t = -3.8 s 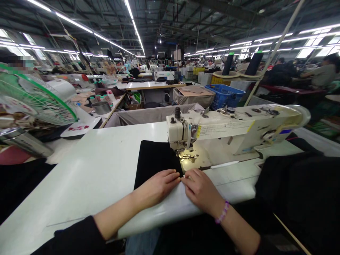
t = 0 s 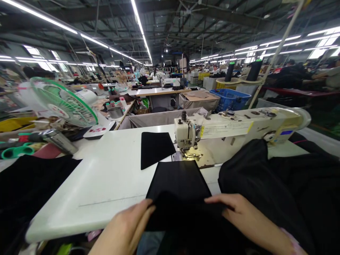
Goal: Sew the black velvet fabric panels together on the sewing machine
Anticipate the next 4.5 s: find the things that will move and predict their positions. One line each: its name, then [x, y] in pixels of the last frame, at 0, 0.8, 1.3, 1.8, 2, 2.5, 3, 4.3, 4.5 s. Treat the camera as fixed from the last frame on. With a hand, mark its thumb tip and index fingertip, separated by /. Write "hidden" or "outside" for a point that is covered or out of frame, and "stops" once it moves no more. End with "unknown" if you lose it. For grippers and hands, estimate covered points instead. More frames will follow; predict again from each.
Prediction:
black velvet panel: [180, 198] [177, 190] [177, 193] [176, 195] [176, 196] [175, 196] [167, 191] [170, 186] [170, 185]
left hand: [150, 201]/[156, 197] [158, 177]/[160, 168] [148, 170]/[151, 169] [147, 171]/[146, 172] [147, 171]/[145, 173] [147, 172]/[138, 175] [144, 168]/[129, 173] [184, 151]/[181, 151] [179, 152]/[179, 149]
right hand: [213, 205]/[206, 208] [198, 171]/[199, 167] [205, 170]/[205, 168] [206, 174]/[208, 172] [206, 173]/[207, 171] [204, 169]/[204, 171] [201, 173]/[204, 173] [200, 200]/[191, 202] [200, 201]/[191, 201]

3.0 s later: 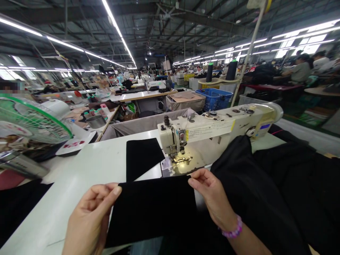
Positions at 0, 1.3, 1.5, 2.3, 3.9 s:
black velvet panel: [154, 210] [158, 199] [159, 198] [152, 165] [134, 158]
black velvet panel: [244, 178] [244, 178] [244, 178] [244, 178] [193, 218]
left hand: [123, 190]/[104, 198] [173, 157]/[171, 158] [168, 159]/[168, 156] [173, 184]/[178, 185] [178, 203]/[179, 189]
right hand: [189, 182]/[193, 181] [192, 211]/[183, 214] [192, 212]/[183, 214] [181, 181]/[177, 183] unknown

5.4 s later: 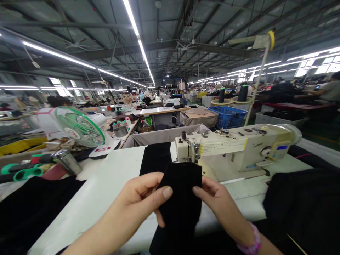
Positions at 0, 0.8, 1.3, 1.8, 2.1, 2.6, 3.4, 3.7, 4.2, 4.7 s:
black velvet panel: [180, 205] [181, 227] [182, 202] [180, 209] [178, 212] [178, 212] [180, 205] [176, 202] [170, 218] [173, 206]
right hand: [192, 188]/[189, 184] outside [198, 185]/[199, 186] [198, 187]/[198, 183] [203, 188]/[205, 184] [208, 188]/[209, 184] [205, 183]/[206, 186] [203, 188]/[207, 189] [204, 242]/[196, 241] [205, 224]/[198, 226]

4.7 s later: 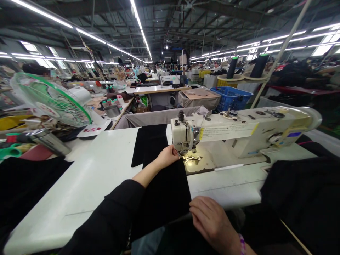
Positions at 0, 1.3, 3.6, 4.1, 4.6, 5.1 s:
black velvet panel: [164, 195] [161, 160] [144, 154] stops
black velvet panel: hidden hidden outside outside outside [203, 230]
left hand: [177, 157]/[177, 155] [179, 182]/[185, 179] unknown
right hand: [197, 212]/[189, 214] [189, 179]/[186, 182] outside outside [339, 232]/[317, 223] [247, 246]/[222, 203]

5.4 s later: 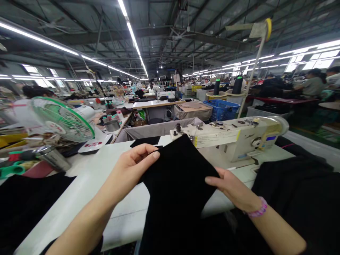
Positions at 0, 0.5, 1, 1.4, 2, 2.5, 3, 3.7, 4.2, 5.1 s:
black velvet panel: [178, 186] [191, 159] [179, 212] [179, 206] [173, 208] [174, 205] [173, 204] [171, 207] [172, 201] [167, 205]
left hand: [161, 153]/[160, 156] [133, 161]/[133, 151] [149, 231]/[158, 225] [156, 187]/[158, 185] [156, 190]/[156, 181] [148, 182]/[151, 181] [146, 180]/[145, 183] [143, 182]/[134, 185] [144, 184]/[132, 192] [175, 170]/[173, 170]

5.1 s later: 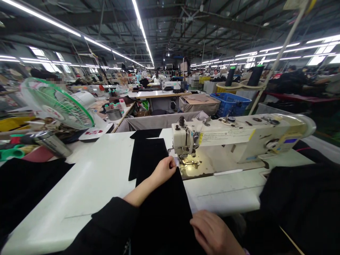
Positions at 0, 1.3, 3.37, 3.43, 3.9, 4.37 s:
black velvet panel: [162, 207] [162, 174] [147, 150] stops
black velvet panel: hidden hidden hidden hidden outside [194, 224]
left hand: [174, 167]/[172, 167] [178, 196]/[185, 190] [176, 179]/[186, 172] [179, 181]/[190, 173] [244, 219]/[260, 209] [178, 158]/[173, 167]
right hand: [200, 225]/[189, 227] [191, 192]/[183, 192] unknown

